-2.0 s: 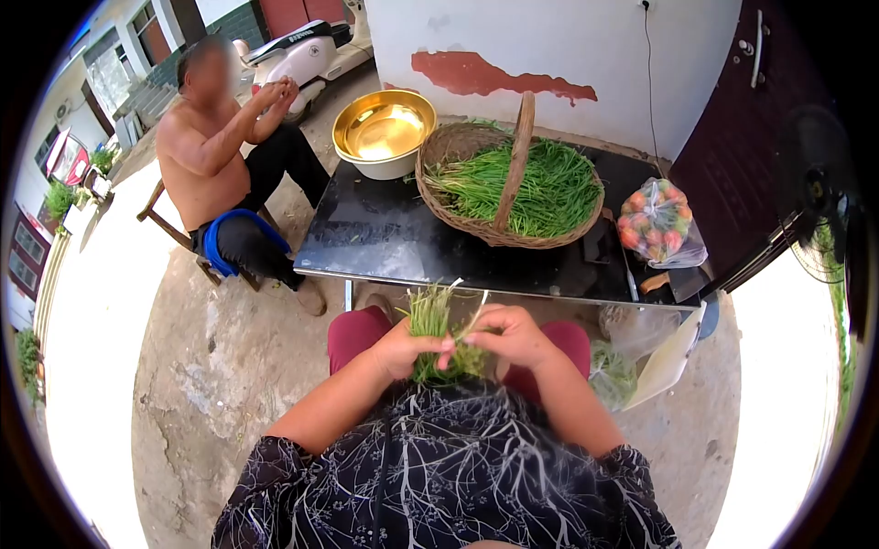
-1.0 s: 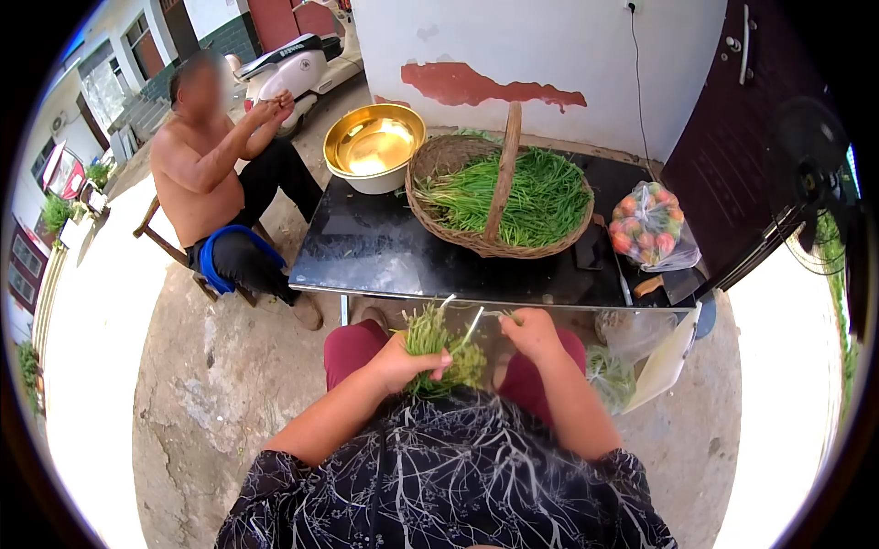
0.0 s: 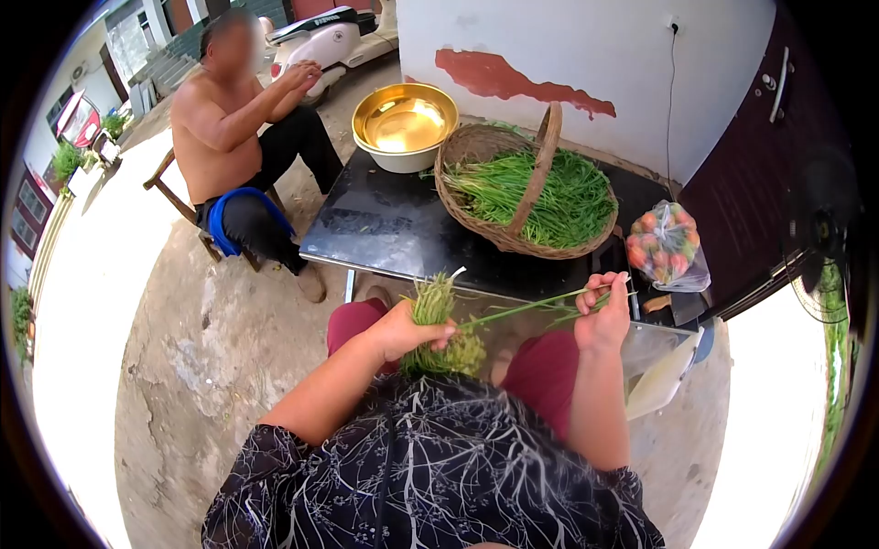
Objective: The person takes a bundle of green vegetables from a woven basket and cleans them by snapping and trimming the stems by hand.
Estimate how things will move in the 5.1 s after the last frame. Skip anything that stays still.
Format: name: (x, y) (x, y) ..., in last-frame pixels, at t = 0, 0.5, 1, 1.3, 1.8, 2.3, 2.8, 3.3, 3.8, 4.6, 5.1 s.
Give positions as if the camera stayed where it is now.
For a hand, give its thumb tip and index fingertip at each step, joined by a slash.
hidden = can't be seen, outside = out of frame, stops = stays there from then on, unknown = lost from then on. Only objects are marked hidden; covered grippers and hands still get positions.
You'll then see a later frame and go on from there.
thick bundle of green stalks: (433, 313) (408, 301) (438, 311) (422, 304) (374, 293) (458, 312) (441, 312) (410, 295) (439, 312) stops
small bunch of trimmed green stalks: (588, 299) (562, 323) (491, 318) (518, 308) (599, 306) (524, 313) (572, 307) (527, 325) (504, 321) (516, 316) (504, 331)
left hand: (451, 332)/(451, 329) (430, 304)/(435, 290) (461, 330)/(468, 310) (448, 312)/(448, 305) (401, 282)/(396, 284) (478, 330)/(476, 312) (464, 331)/(459, 327) (435, 300)/(436, 294) (466, 331)/(468, 319) (473, 331)/(470, 324) (467, 337)/(464, 333)
right hand: (626, 274)/(608, 280) (595, 292)/(570, 305) (462, 312)/(460, 305) (503, 291)/(503, 297) (603, 280)/(600, 284) (503, 301)/(500, 303) (597, 280)/(582, 277) (525, 316)/(517, 307) (479, 314)/(475, 312) (495, 306)/(499, 313) (476, 331)/(481, 332)

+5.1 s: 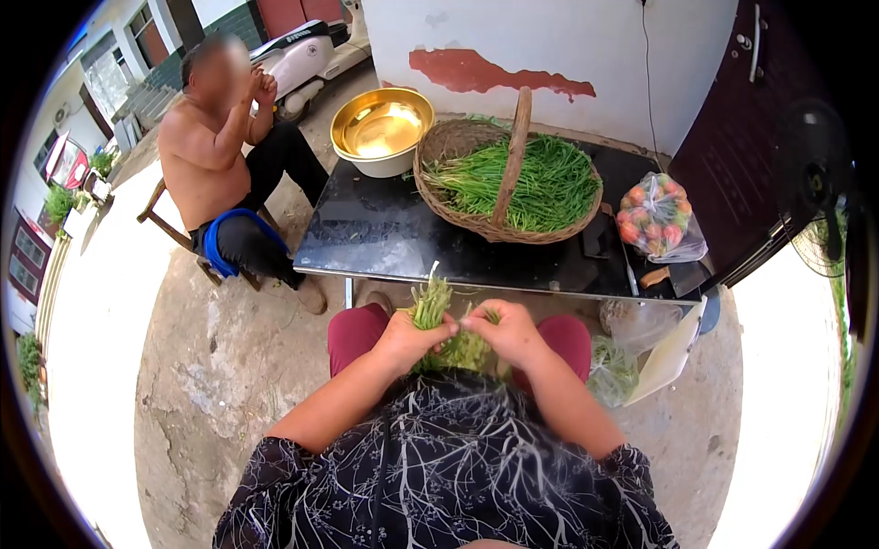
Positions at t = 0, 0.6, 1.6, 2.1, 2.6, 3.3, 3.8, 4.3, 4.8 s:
thick bundle of green stalks: (429, 310) (424, 306) (420, 307) (429, 313) (421, 304) (423, 312) (424, 309) (399, 303) (427, 315)
small bunch of trimmed green stalks: (493, 320) (516, 300) (497, 317) (546, 291) (559, 293) (488, 308) (503, 300) (562, 302) (479, 307)
left hand: (456, 329)/(453, 325) (452, 327)/(451, 321) (451, 328)/(450, 324) (451, 334)/(450, 329) (442, 320)/(442, 320) (447, 332)/(449, 279) (449, 326)/(458, 286) (416, 306)/(422, 270) (443, 345)/(461, 295)
right hand: (465, 323)/(470, 323) (508, 296)/(511, 289) (482, 323)/(482, 315) (560, 258)/(549, 261) (589, 262)/(575, 260) (467, 301)/(465, 300) (479, 293)/(477, 296) (568, 268)/(562, 276) (456, 307)/(451, 297)

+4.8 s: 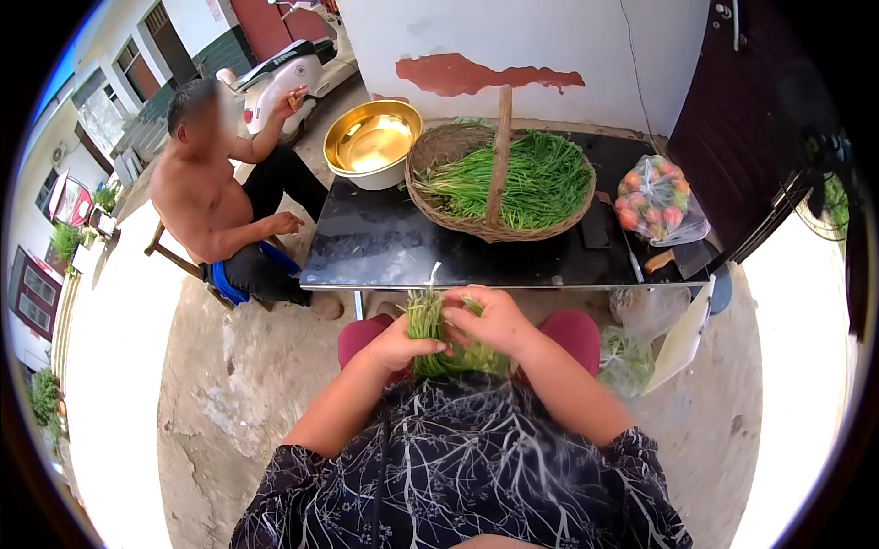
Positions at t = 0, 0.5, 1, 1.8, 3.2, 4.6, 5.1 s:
thick bundle of green stalks: (424, 321) (414, 316) (395, 304) (425, 317) (420, 317) (402, 313) (353, 304)
small bunch of trimmed green stalks: (474, 309) (496, 299) (532, 297) (516, 302) (502, 322) (536, 270) (456, 287)
left hand: (442, 349)/(457, 299) (437, 332)/(446, 303) (420, 306)/(418, 303) (451, 334)/(449, 330) (447, 332)/(447, 330) (421, 327)/(421, 325) (371, 300)/(374, 302)
right hand: (451, 311)/(446, 301) (471, 298)/(468, 298) (512, 285)/(511, 294) (492, 303)/(494, 301) (484, 328)/(491, 320) (571, 227)/(558, 230) (497, 242)/(480, 249)

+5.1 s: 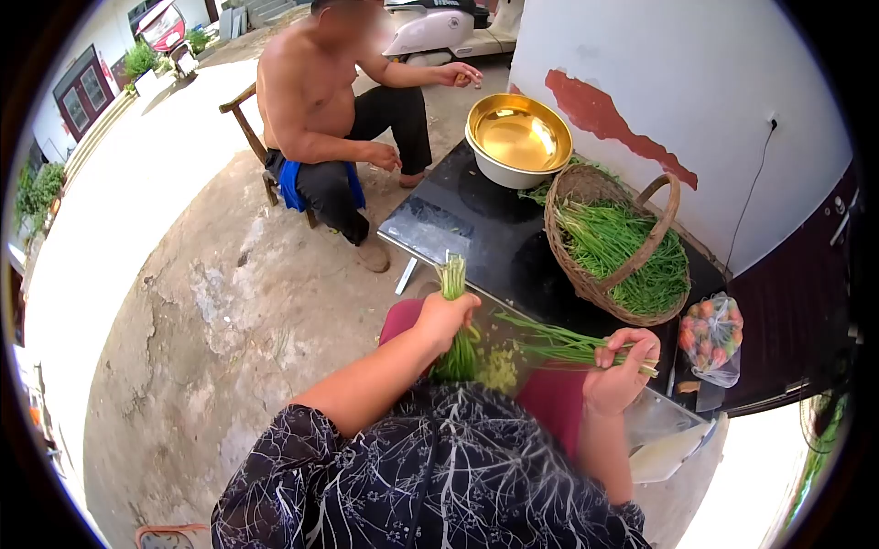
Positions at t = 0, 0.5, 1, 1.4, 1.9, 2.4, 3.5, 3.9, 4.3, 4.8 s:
thick bundle of green stalks: (453, 295) (499, 333) (540, 361) (529, 349) (516, 338) (476, 303) (527, 343) (532, 353) (528, 353) (535, 360)
small bunch of trimmed green stalks: (597, 351) (593, 377) (590, 385) (583, 379) (609, 380) (638, 385) (583, 383) (578, 382) (612, 374) (584, 384)
left hand: (475, 302)/(476, 304) (517, 350)/(530, 307) (555, 387)/(565, 358) (549, 371)/(549, 363) (538, 347)/(536, 336) (503, 303)/(491, 309) (547, 363)/(545, 356) (550, 375)/(549, 364) (544, 377)/(541, 371) (552, 378)/(548, 374)
right hand: (655, 337)/(635, 333) (577, 358)/(573, 362) (571, 374)/(569, 370) (566, 369)/(561, 368) (605, 357)/(600, 364) (649, 369)/(644, 367) (557, 381)/(554, 375) (561, 373)/(560, 371) (601, 358)/(600, 353) (560, 373)/(559, 383)

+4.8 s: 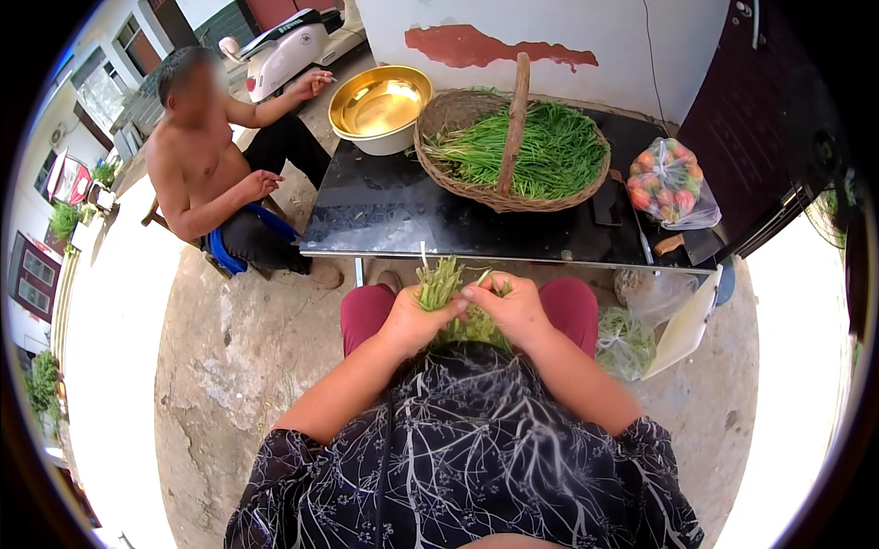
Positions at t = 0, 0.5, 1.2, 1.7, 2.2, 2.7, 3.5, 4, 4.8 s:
thick bundle of green stalks: (437, 291) (423, 284) (428, 289) (413, 274) (409, 276) (420, 282) (432, 283) stops
small bunch of trimmed green stalks: (503, 291) (518, 282) (572, 262) (570, 265) (530, 271) (500, 276) (533, 269) (498, 286) (504, 284)
left hand: (464, 300)/(460, 298) (453, 302)/(452, 302) (451, 308)/(449, 301) (438, 292)/(437, 292) (431, 282)/(430, 254) (451, 291)/(456, 276) (461, 292)/(460, 283) (468, 298)/(462, 294) (462, 302)/(460, 300)
right hand: (468, 292)/(475, 302) (493, 288)/(501, 294) (578, 225)/(561, 233) (602, 227)/(584, 229) (506, 261)/(496, 267) (475, 272)/(473, 273) (506, 261)/(510, 263) (471, 288)/(474, 287) (475, 287)/(475, 284)

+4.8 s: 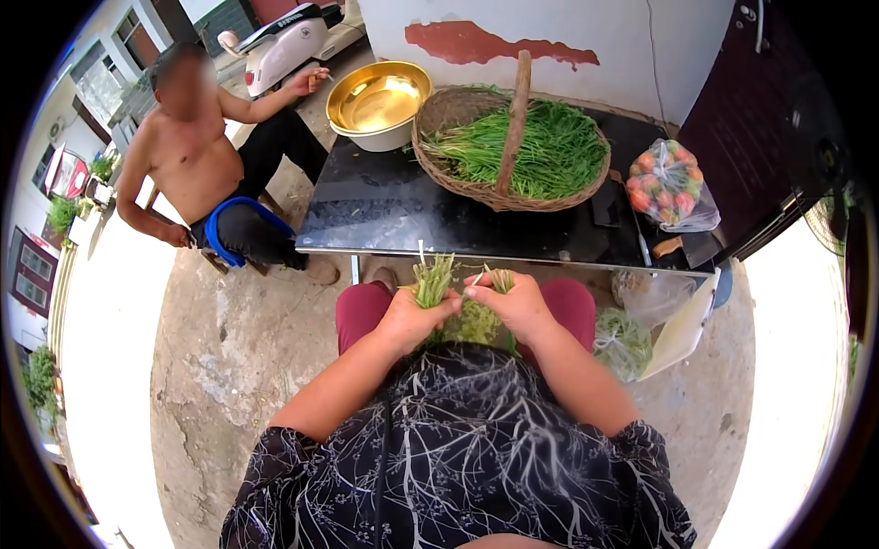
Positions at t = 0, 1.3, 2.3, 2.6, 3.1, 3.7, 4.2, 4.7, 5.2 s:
thick bundle of green stalks: (431, 288) (425, 288) (415, 286) (424, 291) (368, 277) (436, 288) (432, 288) (424, 285) (420, 285)
small bunch of trimmed green stalks: (501, 285) (551, 268) (493, 278) (495, 275) (571, 271) (506, 277) (515, 276) (498, 287) (529, 271)
left hand: (459, 304)/(457, 301) (449, 310)/(449, 304) (442, 305)/(449, 265) (455, 308)/(462, 289) (371, 251)/(370, 255) (461, 299)/(454, 284) (456, 302)/(451, 296) (454, 296)/(454, 298) (449, 298)/(449, 299)
right hand: (472, 289)/(472, 286) (561, 230)/(544, 237) (463, 275)/(461, 273) (464, 269)/(462, 272) (575, 235)/(572, 236) (480, 274)/(476, 275) (483, 279)/(485, 278) (469, 291)/(469, 290) (500, 267)/(504, 271)

